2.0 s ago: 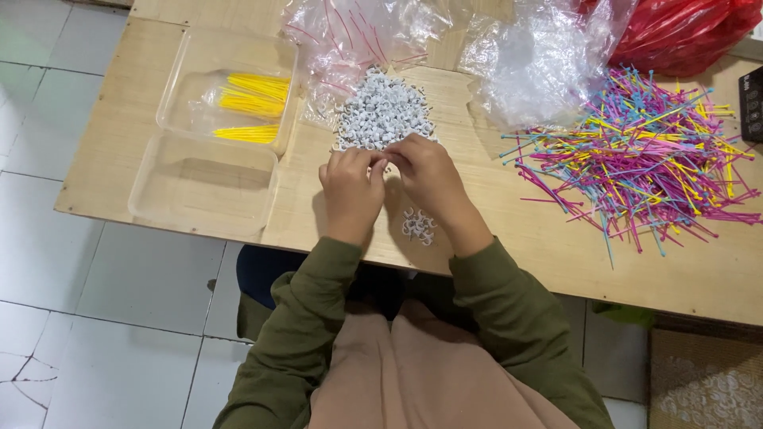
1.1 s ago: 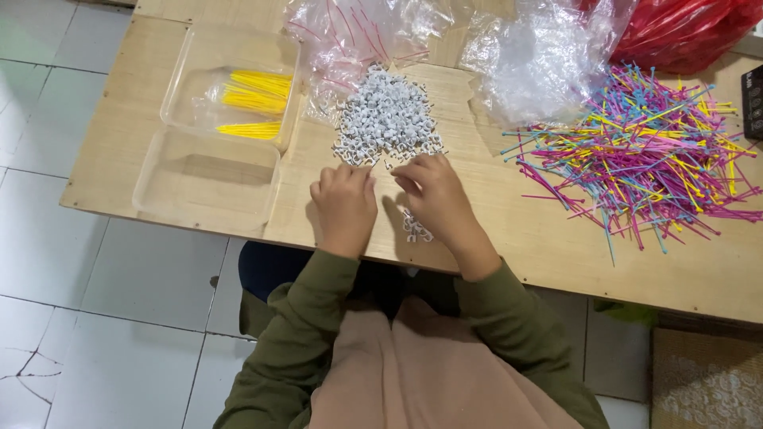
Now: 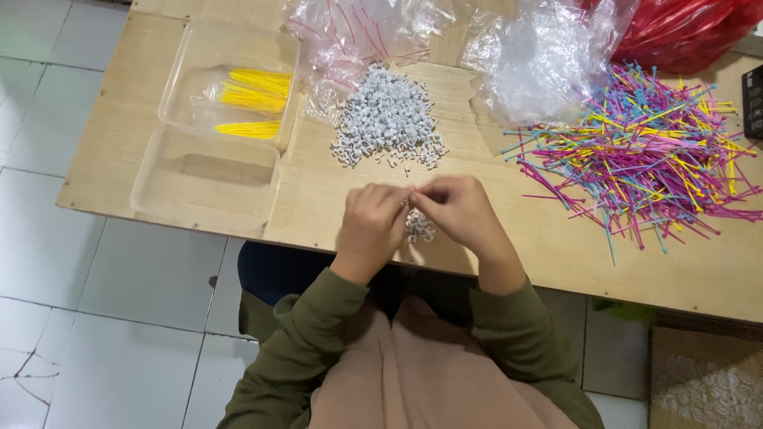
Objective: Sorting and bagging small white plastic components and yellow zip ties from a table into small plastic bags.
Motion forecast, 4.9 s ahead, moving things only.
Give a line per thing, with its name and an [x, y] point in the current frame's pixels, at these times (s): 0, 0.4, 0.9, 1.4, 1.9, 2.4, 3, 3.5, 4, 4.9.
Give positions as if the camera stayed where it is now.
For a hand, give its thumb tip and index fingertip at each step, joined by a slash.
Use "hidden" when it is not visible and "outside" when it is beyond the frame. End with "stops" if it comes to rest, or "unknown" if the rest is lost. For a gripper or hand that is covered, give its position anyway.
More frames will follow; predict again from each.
small clear zip bag: hidden hidden hidden hidden hidden [358, 41] [414, 185] [403, 249] [400, 245] [381, 228]
left hand: [409, 207]/[413, 195] [414, 247]/[410, 205] [406, 217]/[403, 189] [366, 90]/[344, 54] [345, 85]/[324, 46] [355, 88]/[341, 38] [409, 190]/[402, 193] [412, 249]/[394, 259] [428, 259]/[406, 229] [402, 235]/[382, 208]
right hand: [413, 197]/[412, 198] [435, 247]/[443, 203] [426, 235]/[422, 189] [377, 84]/[374, 74] [346, 72]/[339, 55] [372, 53]/[368, 51] [418, 190]/[424, 171] [409, 266]/[409, 253] [413, 252]/[407, 252] [421, 218]/[417, 203]

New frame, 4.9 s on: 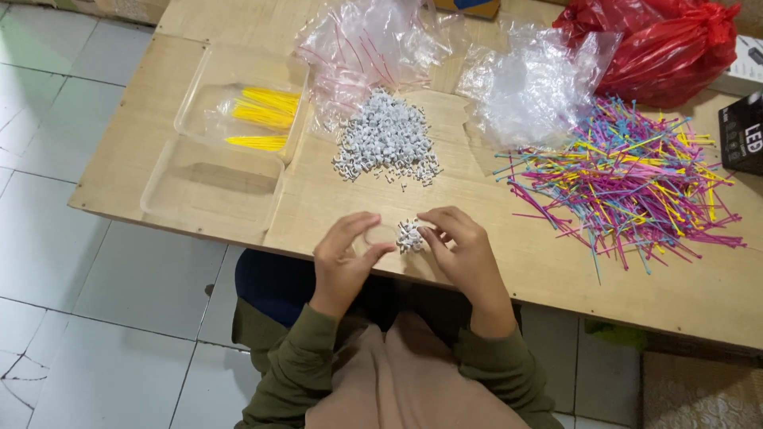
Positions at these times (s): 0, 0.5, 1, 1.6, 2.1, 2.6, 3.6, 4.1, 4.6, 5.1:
small clear zip bag: [380, 237] [373, 237] [381, 241] [393, 241] [367, 243] [411, 254] [376, 242] [431, 258] [381, 234] [391, 238]
white cable clip: hidden hidden hidden hidden [437, 233] [458, 238] hidden hidden hidden hidden
white cable clip: hidden hidden hidden hidden hidden hidden [444, 235] [455, 255] hidden hidden
left hand: [399, 245]/[381, 219] [392, 249]/[373, 221] [405, 251]/[387, 222] [415, 254]/[398, 219] [390, 255]/[370, 221] [436, 273]/[420, 232] [400, 254]/[379, 221] [453, 278]/[441, 238] [399, 244]/[381, 211] [411, 251]/[392, 218]
right hand: [418, 230]/[415, 216] [417, 236]/[417, 228] [425, 228]/[424, 216] [434, 229]/[431, 214] [439, 235]/[435, 229] [463, 238]/[453, 230] [439, 238]/[441, 230] [457, 256]/[459, 242] [435, 230]/[422, 218] [430, 229]/[429, 225]

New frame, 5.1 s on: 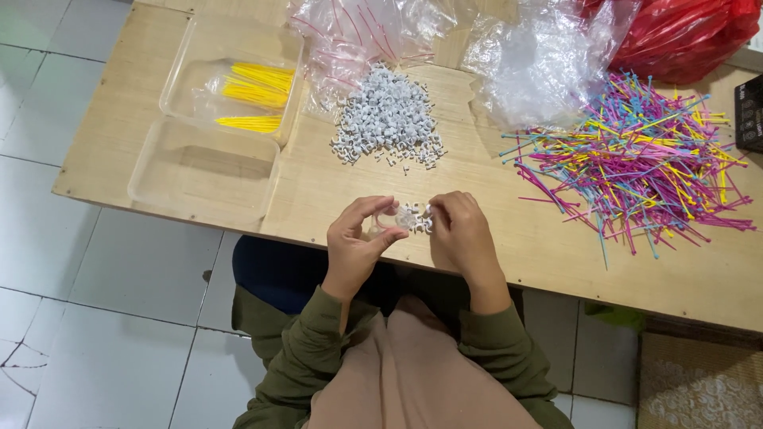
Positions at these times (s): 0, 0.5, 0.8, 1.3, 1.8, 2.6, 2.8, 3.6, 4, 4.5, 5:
small clear zip bag: [392, 220] [422, 234] [410, 233] [388, 223] [415, 237] [389, 228] [391, 230] [422, 241] [385, 228] [411, 236] [430, 240]
white cable clip: [428, 210] [443, 223] hidden hidden hidden hidden hidden hidden hidden hidden hidden
white cable clip: hidden hidden hidden [427, 223] [471, 226] hidden hidden hidden hidden hidden hidden
white cable clip: hidden hidden hidden hidden hidden hidden hidden hidden [423, 224] [453, 218] hidden
left hand: [413, 234]/[393, 199] [445, 248]/[431, 210] [437, 248]/[421, 210] [411, 238]/[394, 203] [440, 257]/[424, 216] [409, 243]/[389, 206] [412, 245]/[394, 207] [443, 261]/[431, 219] [405, 242]/[385, 206] [434, 252]/[421, 214] [447, 256]/[436, 217]
right hand: [433, 210]/[431, 206] [449, 220]/[447, 223] [458, 219]/[457, 216] [431, 227]/[430, 221] [475, 226]/[467, 215] [440, 221]/[448, 219] [439, 214]/[444, 214] [459, 235]/[462, 228] [420, 227]/[425, 216] [459, 218]/[459, 218] [445, 245]/[456, 229]

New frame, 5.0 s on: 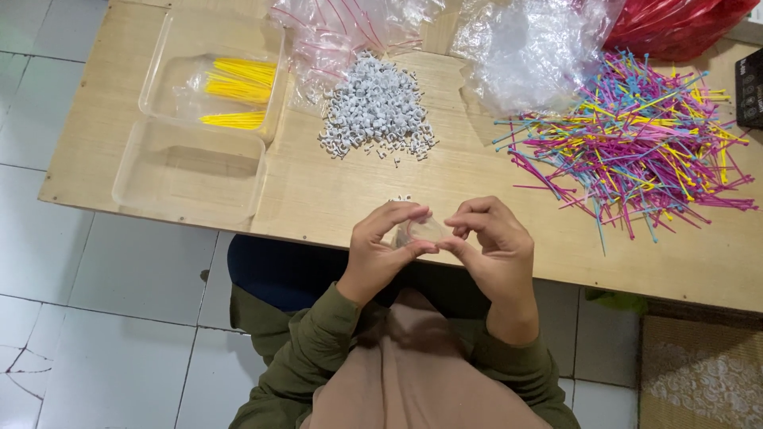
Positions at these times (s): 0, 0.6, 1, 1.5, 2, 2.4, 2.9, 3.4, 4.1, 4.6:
small clear zip bag: [421, 232] [369, 219] [389, 223] [420, 239] [371, 220] [379, 226] [421, 235] [373, 217] [377, 218] [383, 222]
white cable clip: hidden [406, 209] [435, 200] hidden hidden hidden hidden hidden hidden hidden
white cable clip: hidden hidden [409, 194] [409, 194] [411, 194] [428, 190] hidden hidden hidden hidden
left hand: [439, 248]/[426, 208] [387, 228]/[367, 194] [414, 236]/[394, 200] [447, 255]/[435, 218] [388, 231]/[368, 197] [403, 237]/[384, 201] [442, 254]/[429, 212] [391, 228]/[370, 192] [395, 231]/[376, 196] [403, 234]/[384, 198]
right hand: [437, 237]/[447, 220] [406, 212]/[410, 208] [441, 200]/[439, 193] [437, 231]/[436, 232] [412, 203]/[411, 189] [428, 191]/[421, 184] [441, 234]/[434, 214] [412, 207]/[401, 193] [413, 208]/[415, 197] [406, 202]/[413, 197]

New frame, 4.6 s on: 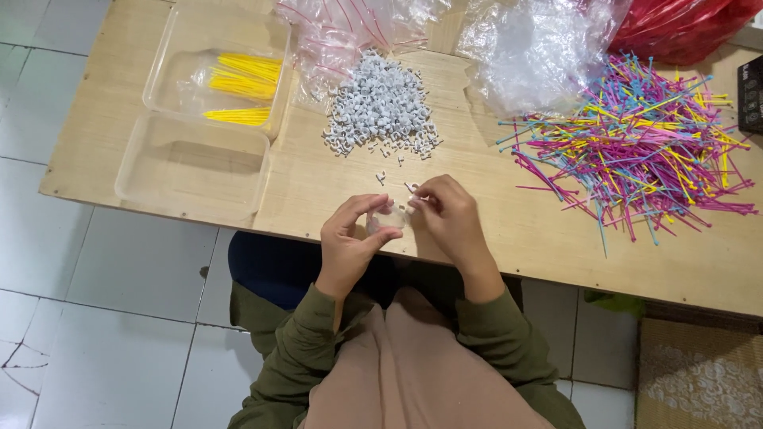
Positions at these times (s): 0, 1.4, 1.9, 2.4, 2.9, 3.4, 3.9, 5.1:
small clear zip bag: [386, 220] [383, 227] [426, 235] [392, 226] [377, 221] [422, 234] [379, 228] [411, 233]
white cable clip: hidden [413, 209] [472, 230] hidden hidden hidden hidden hidden
white cable clip: [411, 187] [411, 187] [411, 187] [411, 187] [415, 194] [452, 232] hidden hidden
white cable clip: [380, 178] [380, 178] [380, 178] [380, 178] [380, 178] [380, 178] [380, 178] [428, 225]
left hand: [406, 232]/[388, 196] [402, 239]/[383, 203] [447, 252]/[434, 211] [415, 239]/[398, 202] [396, 236]/[377, 199] [444, 253]/[431, 211] [400, 241]/[382, 205] [433, 251]/[419, 208]
right hand: [409, 201]/[416, 196] [416, 208]/[419, 203] [470, 231]/[480, 219] [445, 188]/[442, 178] [411, 195]/[419, 191] [447, 236]/[459, 225] [412, 189]/[407, 183] [433, 226]/[433, 226]

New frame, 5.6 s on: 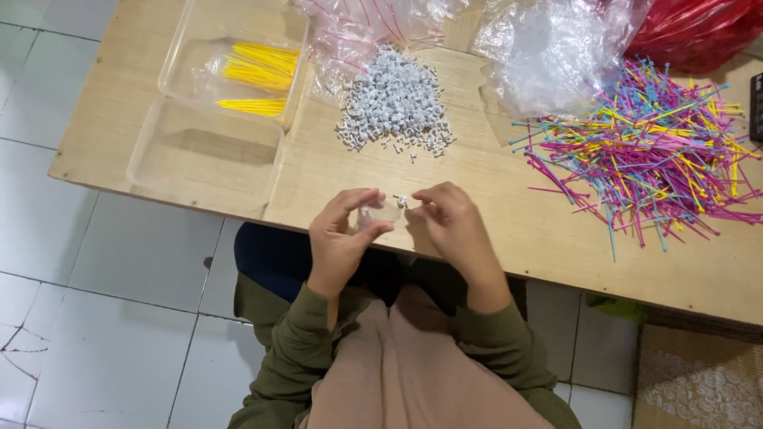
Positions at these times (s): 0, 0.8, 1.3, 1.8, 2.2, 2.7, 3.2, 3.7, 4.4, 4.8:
small clear zip bag: [377, 214] [395, 222] [433, 232] [384, 212] [385, 215] [428, 229] [418, 222] [431, 208] [428, 231] [429, 236]
white cable clip: [403, 200] [449, 196] hidden hidden hidden hidden hidden hidden hidden hidden
white cable clip: [402, 205] [402, 205] [402, 205] [402, 205] [408, 198] [459, 225] hidden hidden hidden hidden
left hand: [397, 227]/[380, 190] [420, 236]/[403, 198] [454, 249]/[443, 209] [401, 223]/[382, 187] [406, 227]/[388, 192] [452, 248]/[437, 204] [436, 236]/[412, 200] [430, 223]/[423, 202] [434, 225]/[431, 219] [432, 227]/[431, 225]
right hand: [415, 208]/[414, 198] [452, 193]/[451, 189] [455, 230]/[457, 219] [408, 206]/[408, 187] [416, 194]/[408, 194] [464, 223]/[466, 216] [404, 253]/[421, 204] [431, 225]/[435, 208] [431, 224]/[437, 215] [429, 227]/[430, 226]

